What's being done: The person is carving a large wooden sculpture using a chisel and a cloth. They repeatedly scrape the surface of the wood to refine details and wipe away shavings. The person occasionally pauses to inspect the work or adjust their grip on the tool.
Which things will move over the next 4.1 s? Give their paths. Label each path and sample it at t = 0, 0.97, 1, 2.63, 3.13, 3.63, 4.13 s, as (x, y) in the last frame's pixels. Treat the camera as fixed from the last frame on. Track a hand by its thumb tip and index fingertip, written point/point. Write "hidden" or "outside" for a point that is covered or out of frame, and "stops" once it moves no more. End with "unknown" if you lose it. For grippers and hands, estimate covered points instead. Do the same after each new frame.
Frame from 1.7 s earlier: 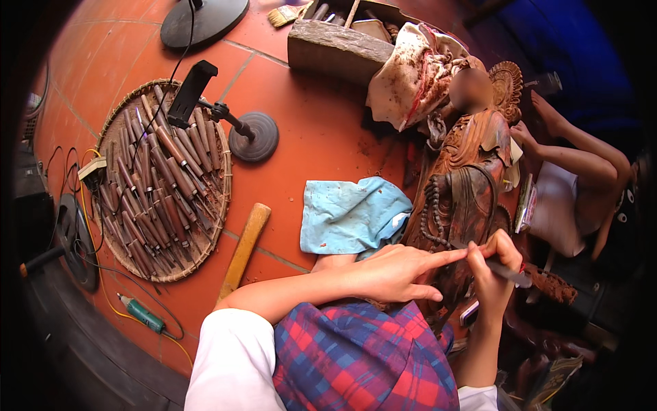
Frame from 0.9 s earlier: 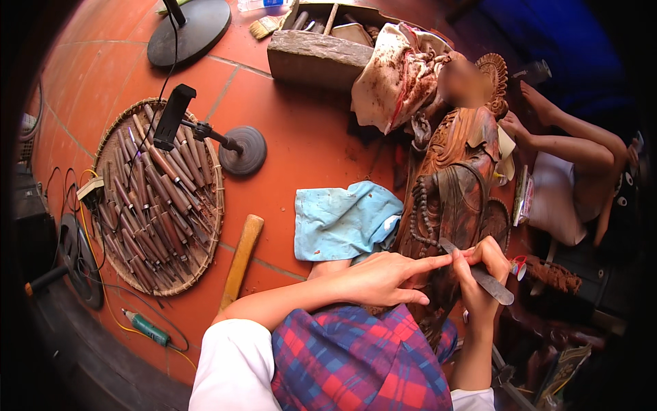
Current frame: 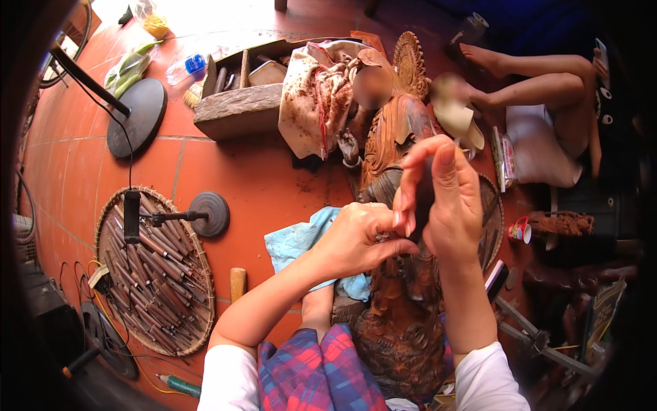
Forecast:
flat round-ended metal scraper: (426, 190) (403, 194) (403, 194) (395, 182) (401, 170) (400, 195) (455, 179)
left hand: (413, 254)/(399, 235) (395, 242)/(392, 225) (396, 242)/(393, 227) (398, 239)/(395, 220) (399, 241)/(396, 223) (403, 245)/(405, 227) (409, 234)/(411, 220)
right hand: (445, 146)/(403, 161) (399, 160)/(378, 178) (401, 165)/(380, 183) (394, 159)/(376, 182) (393, 163)/(378, 188) (409, 164)/(391, 187) (457, 170)/(420, 187)

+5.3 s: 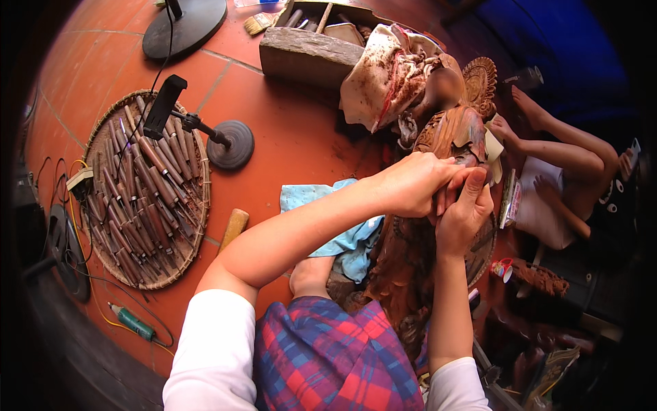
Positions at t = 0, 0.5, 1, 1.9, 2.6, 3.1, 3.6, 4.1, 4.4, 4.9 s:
flat round-ended metal scraper: hidden hidden (503, 210) (492, 255) (488, 211) (484, 228) (477, 222) (492, 201) (488, 195) (480, 190)
left hand: (435, 207)/(452, 188) (436, 212)/(460, 184) (472, 277)/(452, 272) (400, 276)/(409, 259) (435, 233)/(456, 209) (451, 232)/(463, 214) (435, 234)/(448, 212) (453, 237)/(451, 222) (441, 233)/(476, 179) (438, 225)/(471, 181)
right hand: (480, 176)/(454, 193) (484, 180)/(452, 196) (481, 230)/(493, 195) (463, 241)/(460, 230) (453, 223)/(452, 223) (451, 232)/(447, 232) (448, 226)/(446, 226) (519, 175)/(496, 173) (490, 187)/(469, 183) (485, 180)/(463, 192)

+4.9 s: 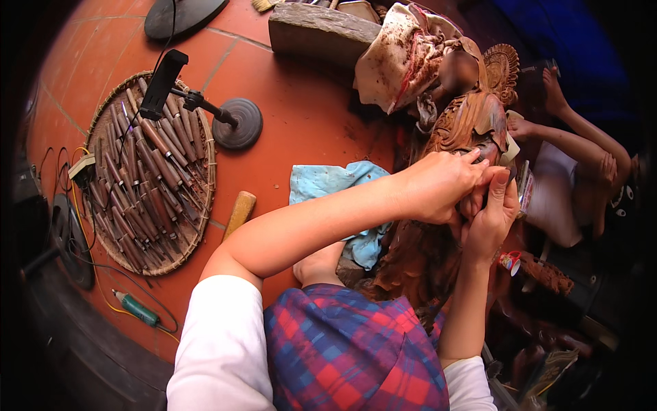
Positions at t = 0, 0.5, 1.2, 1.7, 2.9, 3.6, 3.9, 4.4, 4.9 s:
flat round-ended metal scraper: (503, 180) (515, 229) (487, 259) (495, 243) (517, 293) (452, 235) (457, 232) (467, 227) (467, 227)
long dark curved scraper blade: hidden hidden hidden hidden hidden hidden hidden (510, 286) (464, 263)
left hand: (455, 213)/(491, 169) (466, 225)/(478, 209) (428, 328)/(469, 322) (464, 322)/(504, 302) (399, 254)/(414, 247) (325, 223)/(321, 230) (323, 223)/(319, 228) (332, 225)/(330, 227) (319, 221)/(317, 227)
right hand: (508, 170)/(485, 181) (548, 226)/(510, 227) (459, 242)/(462, 232) (460, 236)/(463, 225) (527, 284)/(499, 276) (448, 237)/(445, 239) (438, 249)/(444, 257) (511, 285)/(506, 277) (461, 254)/(462, 263)

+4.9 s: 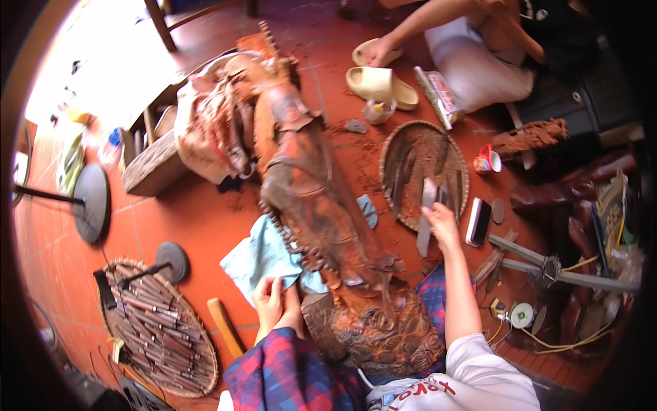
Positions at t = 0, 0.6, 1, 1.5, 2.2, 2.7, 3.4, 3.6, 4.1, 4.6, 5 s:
dark pointed square-ended scraper blade: (443, 197) (443, 197) (441, 197) (461, 206) (340, 266) (339, 273) (334, 273) (332, 264) (335, 261) (336, 262) (337, 274)
left hand: (278, 280)/(281, 285) (273, 280)/(276, 286) (278, 280)/(279, 285) (283, 279)/(284, 280) (416, 349)/(441, 315) (413, 325)/(425, 273) (417, 324)/(426, 271) (417, 310)/(424, 256) (414, 317)/(425, 263) (410, 323)/(425, 269) (412, 330)/(428, 273)
right hand: (421, 209)/(429, 215) (446, 226)/(445, 226) (431, 211)/(439, 212) (472, 200)/(464, 176) (383, 251)/(372, 241) (374, 254)/(370, 250) (373, 251)/(372, 244) (376, 244)/(376, 237) (374, 246)/(376, 242) (375, 248)/(376, 246) (377, 251)/(377, 246)

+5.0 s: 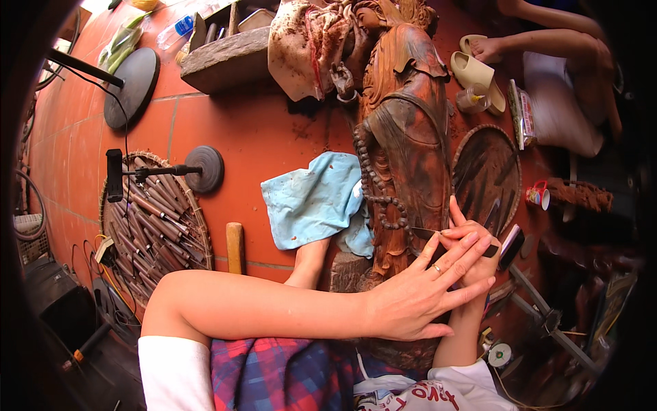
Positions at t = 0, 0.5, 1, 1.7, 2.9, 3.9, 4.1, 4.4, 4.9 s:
dark pointed square-ended scraper blade: (456, 240) (456, 230) (455, 233) (456, 211) (450, 201) (456, 219) (475, 225) (459, 218) (453, 218)
left hand: (451, 325)/(493, 271) (451, 327)/(495, 272) (454, 329)/(496, 271) (464, 309)/(504, 248) (461, 300)/(500, 251) (458, 324)/(502, 275) (449, 351)/(498, 320) (457, 332)/(497, 290) (457, 313)/(497, 269)
right hand: (447, 230)/(450, 226) (443, 229)/(447, 225) (443, 228)/(447, 221) (442, 214)/(447, 205) (447, 199)/(439, 196) (450, 212)/(448, 198) (482, 226)/(460, 212) (440, 221)/(441, 210) (429, 220)/(429, 212)

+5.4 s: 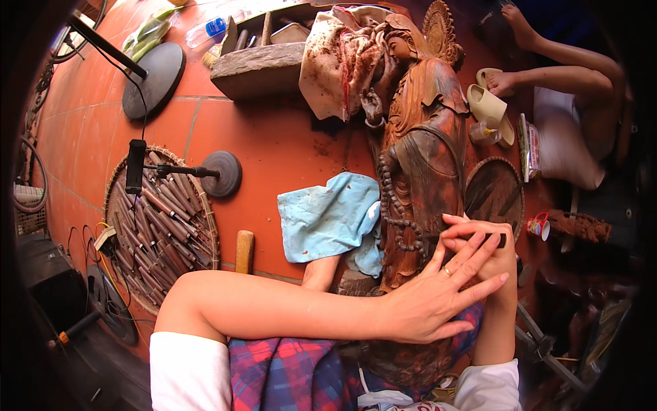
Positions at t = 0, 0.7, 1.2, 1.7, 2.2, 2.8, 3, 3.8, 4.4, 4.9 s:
dark pointed square-ended scraper blade: (464, 237) (465, 231) (465, 248) (467, 246) (466, 240) (467, 243) (464, 237) (463, 245) (464, 252) (466, 250)
left hand: (467, 324)/(507, 279) (469, 322)/(502, 263) (461, 338)/(497, 275) (458, 334)/(496, 271) (456, 325)/(494, 265) unknown

